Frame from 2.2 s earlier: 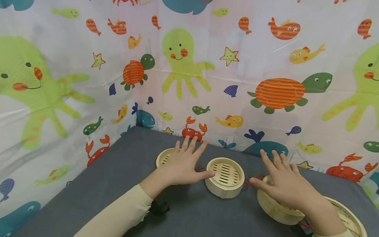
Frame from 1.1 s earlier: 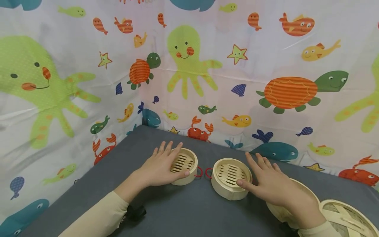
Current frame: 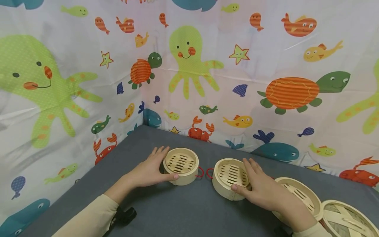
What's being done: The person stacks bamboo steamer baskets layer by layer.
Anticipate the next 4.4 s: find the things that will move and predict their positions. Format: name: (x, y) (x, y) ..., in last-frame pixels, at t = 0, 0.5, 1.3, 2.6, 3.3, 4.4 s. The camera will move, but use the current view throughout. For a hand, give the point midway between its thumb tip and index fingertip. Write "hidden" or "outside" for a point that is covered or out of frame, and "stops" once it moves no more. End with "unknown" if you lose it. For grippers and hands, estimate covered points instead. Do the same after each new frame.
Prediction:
round bamboo steamer basket: (232, 178) (231, 178) (231, 178) (232, 175) (232, 167) (223, 161)
right hand: (238, 171) (237, 174) (236, 174) (236, 172) (238, 164) (228, 156)

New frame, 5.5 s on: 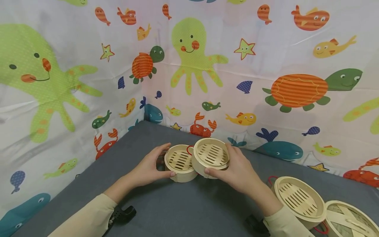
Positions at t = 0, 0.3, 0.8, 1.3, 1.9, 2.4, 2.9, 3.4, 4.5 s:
round bamboo steamer basket: (210, 157) (207, 157) (201, 156) (197, 155) (193, 154) (191, 154) (189, 154) (186, 153) (182, 153)
right hand: (216, 153) (212, 153) (205, 152) (201, 151) (198, 150) (195, 150) (195, 150) (193, 150) (189, 148)

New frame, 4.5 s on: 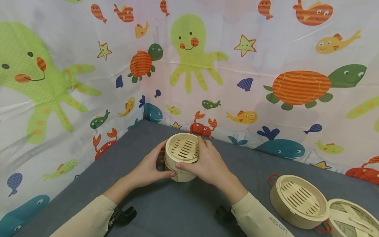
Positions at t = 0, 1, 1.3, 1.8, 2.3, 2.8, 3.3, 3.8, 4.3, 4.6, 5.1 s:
right hand: (189, 148) (187, 148) (188, 148) (188, 148) (190, 148) (199, 144) (206, 145) (222, 149) (233, 152) (236, 153) (241, 154)

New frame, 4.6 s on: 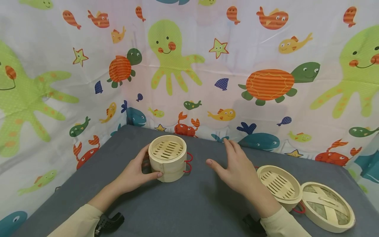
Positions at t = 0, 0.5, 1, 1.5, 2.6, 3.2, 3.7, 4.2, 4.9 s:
right hand: (217, 148) (221, 149) (227, 150) (237, 152) (250, 160) (259, 161) (265, 167) (275, 172) (282, 176)

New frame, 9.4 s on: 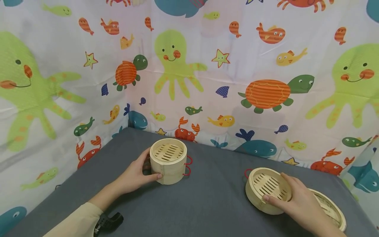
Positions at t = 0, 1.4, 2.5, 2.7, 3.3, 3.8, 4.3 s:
round bamboo steamer basket: (268, 190) (244, 180) (234, 169) (233, 166) (229, 163) (225, 160) (219, 155)
right hand: (273, 182) (247, 171) (238, 161) (237, 158) (233, 154) (229, 151) (221, 150)

